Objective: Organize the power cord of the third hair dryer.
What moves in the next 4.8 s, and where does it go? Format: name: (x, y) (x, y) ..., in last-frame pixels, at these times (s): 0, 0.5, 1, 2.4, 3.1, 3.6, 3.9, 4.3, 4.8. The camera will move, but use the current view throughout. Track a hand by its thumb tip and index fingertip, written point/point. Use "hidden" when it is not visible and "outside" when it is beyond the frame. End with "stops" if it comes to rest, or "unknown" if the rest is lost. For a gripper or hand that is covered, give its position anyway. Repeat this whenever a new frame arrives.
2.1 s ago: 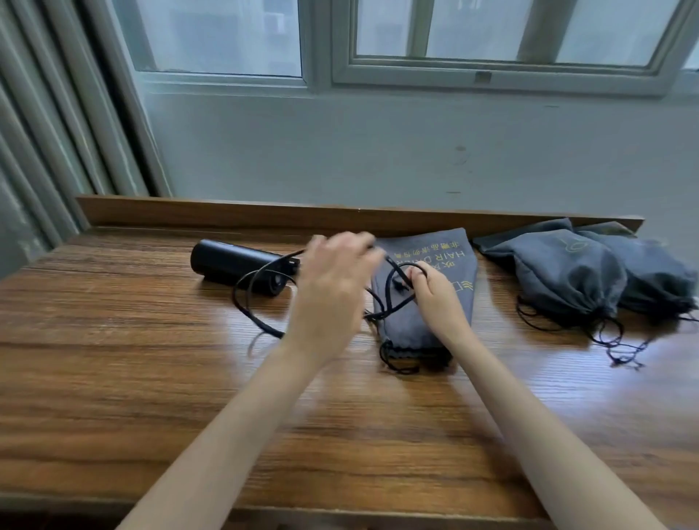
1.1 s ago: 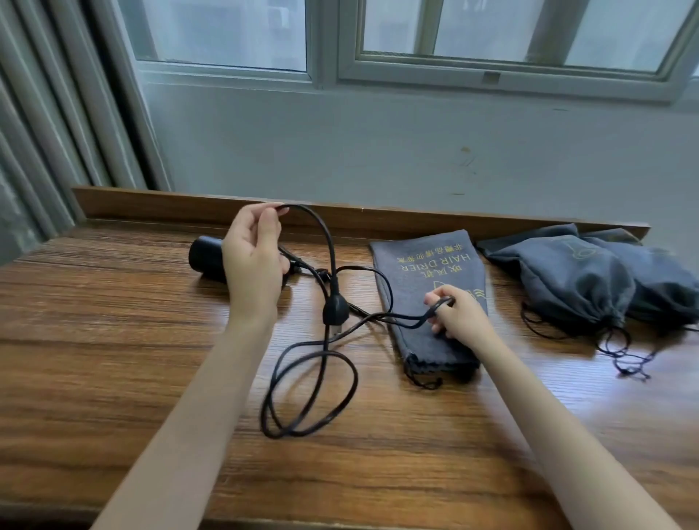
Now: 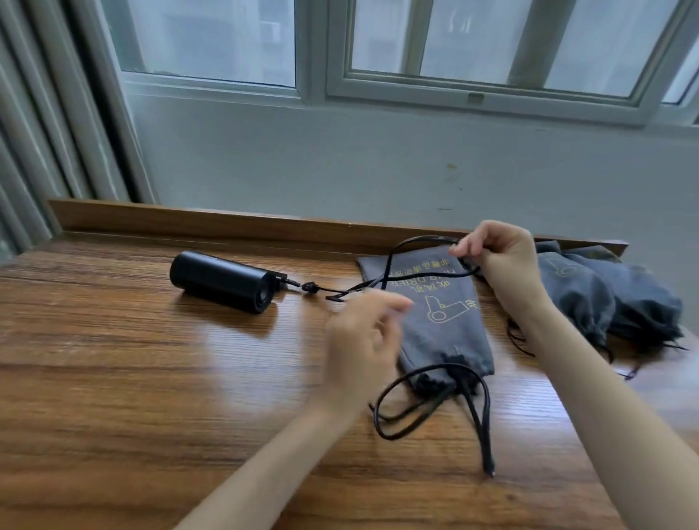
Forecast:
black power cord: (421, 328) (400, 332) (381, 347) (347, 341) (371, 346) (409, 332) (422, 335) (414, 339) (390, 301)
left hand: (397, 315)/(410, 300) (324, 268)/(337, 286) (330, 264)/(349, 266) (306, 268)/(320, 277) (360, 264)/(371, 260) (374, 341)/(366, 335) (384, 338)/(408, 291) (395, 339)/(397, 334) (257, 261)/(272, 264)
right hand: (471, 259)/(472, 254) (503, 283)/(482, 271) (427, 287)/(419, 288) (403, 322)/(421, 328) (371, 284)/(368, 307) (471, 232)/(455, 232) (470, 250)/(459, 247) (474, 259)/(468, 264) (484, 280)/(491, 281)

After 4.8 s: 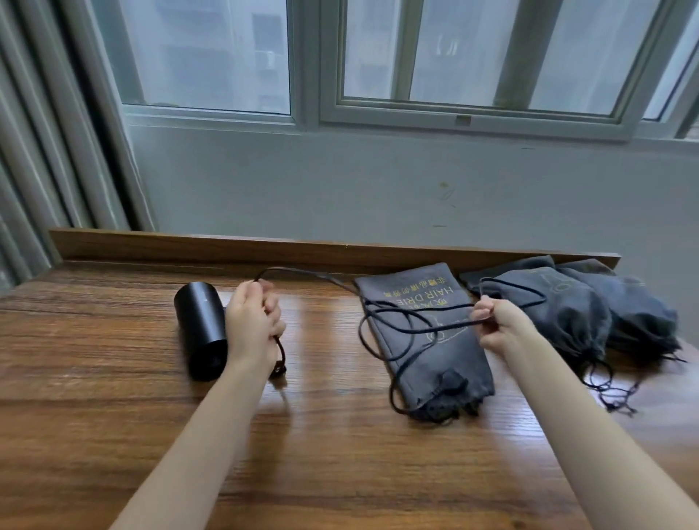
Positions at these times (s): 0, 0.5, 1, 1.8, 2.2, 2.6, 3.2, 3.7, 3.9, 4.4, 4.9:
black power cord: (388, 322) (374, 355) (351, 364) (395, 289) (387, 321) (390, 320) (384, 284) (349, 321) (338, 318) (310, 340) (353, 318)
left hand: (255, 286)/(269, 289) (253, 288)/(261, 269) (274, 298)/(269, 249) (257, 257)/(274, 276) (247, 299)/(284, 263) (394, 354)/(374, 317) (248, 233)/(264, 249) (234, 239)/(242, 254) (311, 254)/(324, 268) (354, 335)/(357, 305) (313, 250)/(322, 266)
right hand: (480, 298)/(487, 299) (436, 343)/(467, 352) (356, 393)/(356, 390) (480, 278)/(514, 290) (448, 335)/(461, 331) (425, 336)/(418, 336) (482, 306)/(476, 307) (488, 340)/(470, 330) (426, 315)/(419, 313) (406, 342)/(401, 342) (450, 328)/(422, 318)

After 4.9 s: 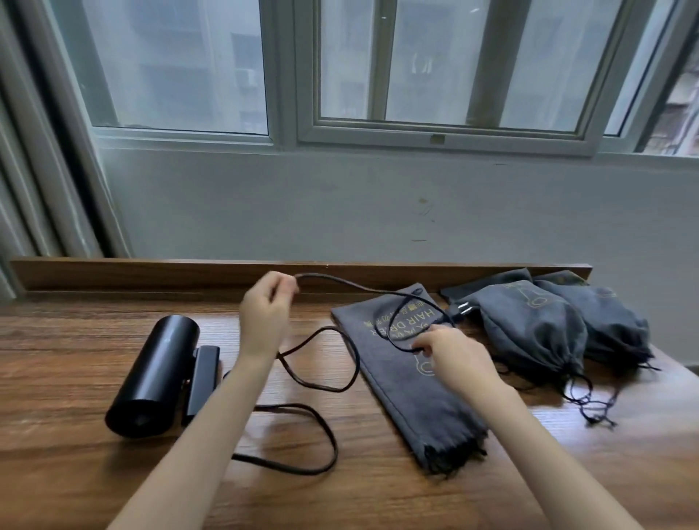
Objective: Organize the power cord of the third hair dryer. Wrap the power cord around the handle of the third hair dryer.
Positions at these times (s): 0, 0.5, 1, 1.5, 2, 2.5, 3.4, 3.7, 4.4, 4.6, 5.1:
black hair dryer: (159, 376) (159, 376) (159, 376) (159, 376) (165, 379) (164, 384) (284, 390) (298, 403) (298, 391) (304, 415) (297, 356)
black power cord: (333, 344) (305, 346) (311, 369) (308, 409) (350, 383) (360, 363) (373, 366) (389, 360) (403, 356) (407, 364) (436, 377)
left hand: (290, 277)/(299, 293) (222, 256)/(236, 267) (280, 290)/(298, 287) (322, 349)/(343, 340) (186, 375)/(166, 328) (185, 427)/(185, 354) (310, 402)/(290, 348) (308, 402)/(303, 361) (328, 386)/(289, 335) (311, 404)/(321, 360) (311, 344)/(297, 316)
right hand: (431, 348)/(404, 339) (418, 361)/(440, 360) (426, 369)/(414, 345) (354, 337)/(343, 327) (438, 340)/(424, 333) (269, 418)/(258, 424) (329, 251)/(306, 268) (388, 227)/(364, 240) (404, 263)/(388, 256) (398, 275)/(389, 297) (344, 375)/(333, 391)

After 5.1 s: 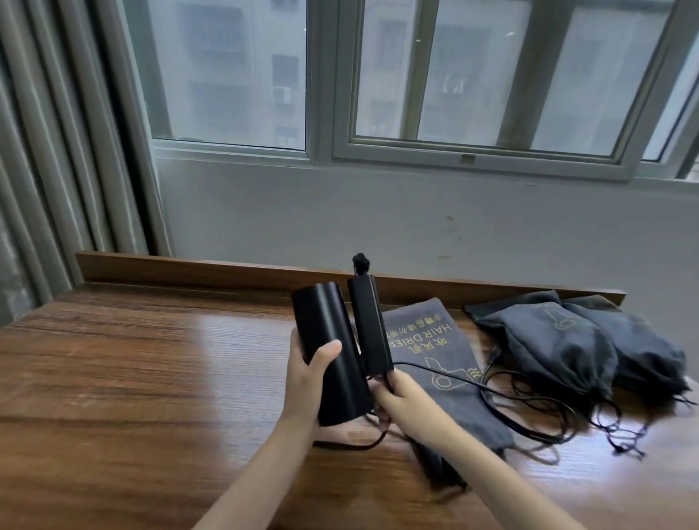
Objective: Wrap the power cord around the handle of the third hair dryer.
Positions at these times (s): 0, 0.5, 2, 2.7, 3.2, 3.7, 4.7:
black hair dryer: (336, 350) (359, 333) (332, 355) (337, 280) (371, 300) (348, 320) (325, 263)
black power cord: (459, 388) (391, 409) (450, 369) (384, 342) (405, 312) (427, 331) (368, 310)
left hand: (342, 345)/(328, 319) (363, 371)/(348, 290) (343, 369)/(349, 306) (336, 281)/(331, 260) (378, 317)/(376, 253) (338, 318)/(370, 304) (339, 267)/(304, 226)
right hand: (369, 379)/(358, 393) (392, 401)/(380, 399) (382, 341)/(391, 340) (358, 348)/(352, 313) (407, 301)/(418, 316) (420, 298)/(415, 303) (379, 320)/(379, 325)

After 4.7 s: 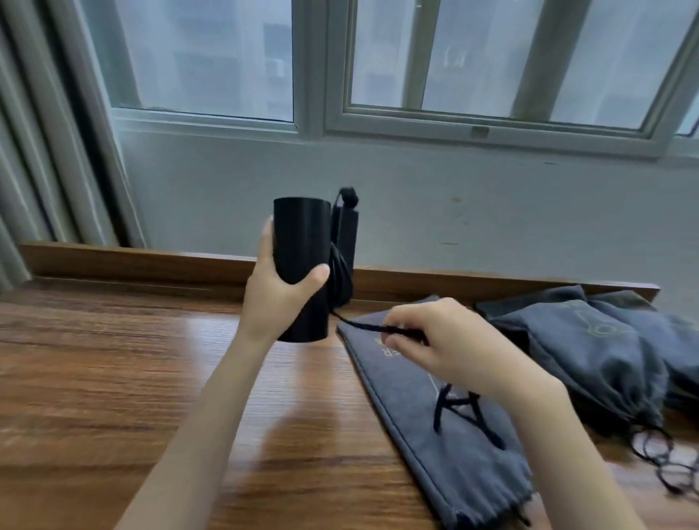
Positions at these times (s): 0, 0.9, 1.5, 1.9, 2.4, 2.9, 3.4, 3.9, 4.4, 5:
black hair dryer: (308, 266) (333, 278) (353, 268) (360, 338) (362, 261) (349, 295) (365, 321) (352, 302) (309, 267) (368, 319)
black power cord: (366, 322) (364, 306) (418, 336) (446, 348) (409, 281) (403, 314) (407, 323) (375, 315) (351, 286) (405, 322)
left hand: (329, 266)/(284, 213) (330, 283)/(342, 258) (364, 295)/(339, 202) (370, 357)/(388, 275) (370, 263)/(352, 225) (369, 307)/(349, 227) (382, 332)/(384, 260) (351, 305)/(361, 270) (334, 261)/(273, 219) (385, 331)/(379, 241)
right hand: (380, 336)/(380, 342) (415, 337)/(392, 334) (424, 307)/(416, 311) (448, 307)/(441, 307) (395, 318)/(401, 342) (437, 295)/(446, 309) (456, 276)/(464, 279) (422, 292)/(422, 317) (374, 337)/(383, 348) (416, 305)/(429, 263)

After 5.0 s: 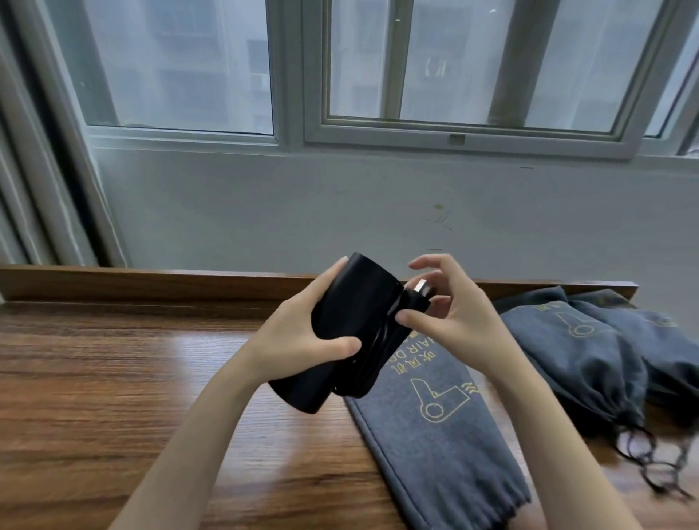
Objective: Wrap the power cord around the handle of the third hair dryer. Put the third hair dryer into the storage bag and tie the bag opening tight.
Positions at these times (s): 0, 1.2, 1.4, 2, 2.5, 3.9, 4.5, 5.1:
black hair dryer: (344, 331) (373, 410) (417, 428) (524, 427) (483, 416) (514, 425) (501, 445) (451, 485)
black power cord: (382, 333) (400, 387) (449, 399) (560, 396) (519, 393) (551, 391) (533, 402) (449, 417)
gray drawstring storage bag: (439, 426) (439, 426) (439, 426) (405, 393) (349, 408) (363, 414) (317, 403) (266, 393)
left hand: (361, 343)/(353, 252) (402, 382)/(328, 326) (461, 401)/(372, 344) (434, 465)/(439, 444) (371, 458)/(426, 410) (421, 376)/(423, 368) (396, 478)/(385, 426) (309, 400)/(312, 410)
right hand: (393, 315)/(404, 272) (357, 430)/(399, 362) (418, 429)/(443, 383) (542, 417)/(532, 394) (500, 404)/(491, 383) (548, 426)/(514, 388) (525, 442)/(504, 393) (470, 459)/(427, 404)

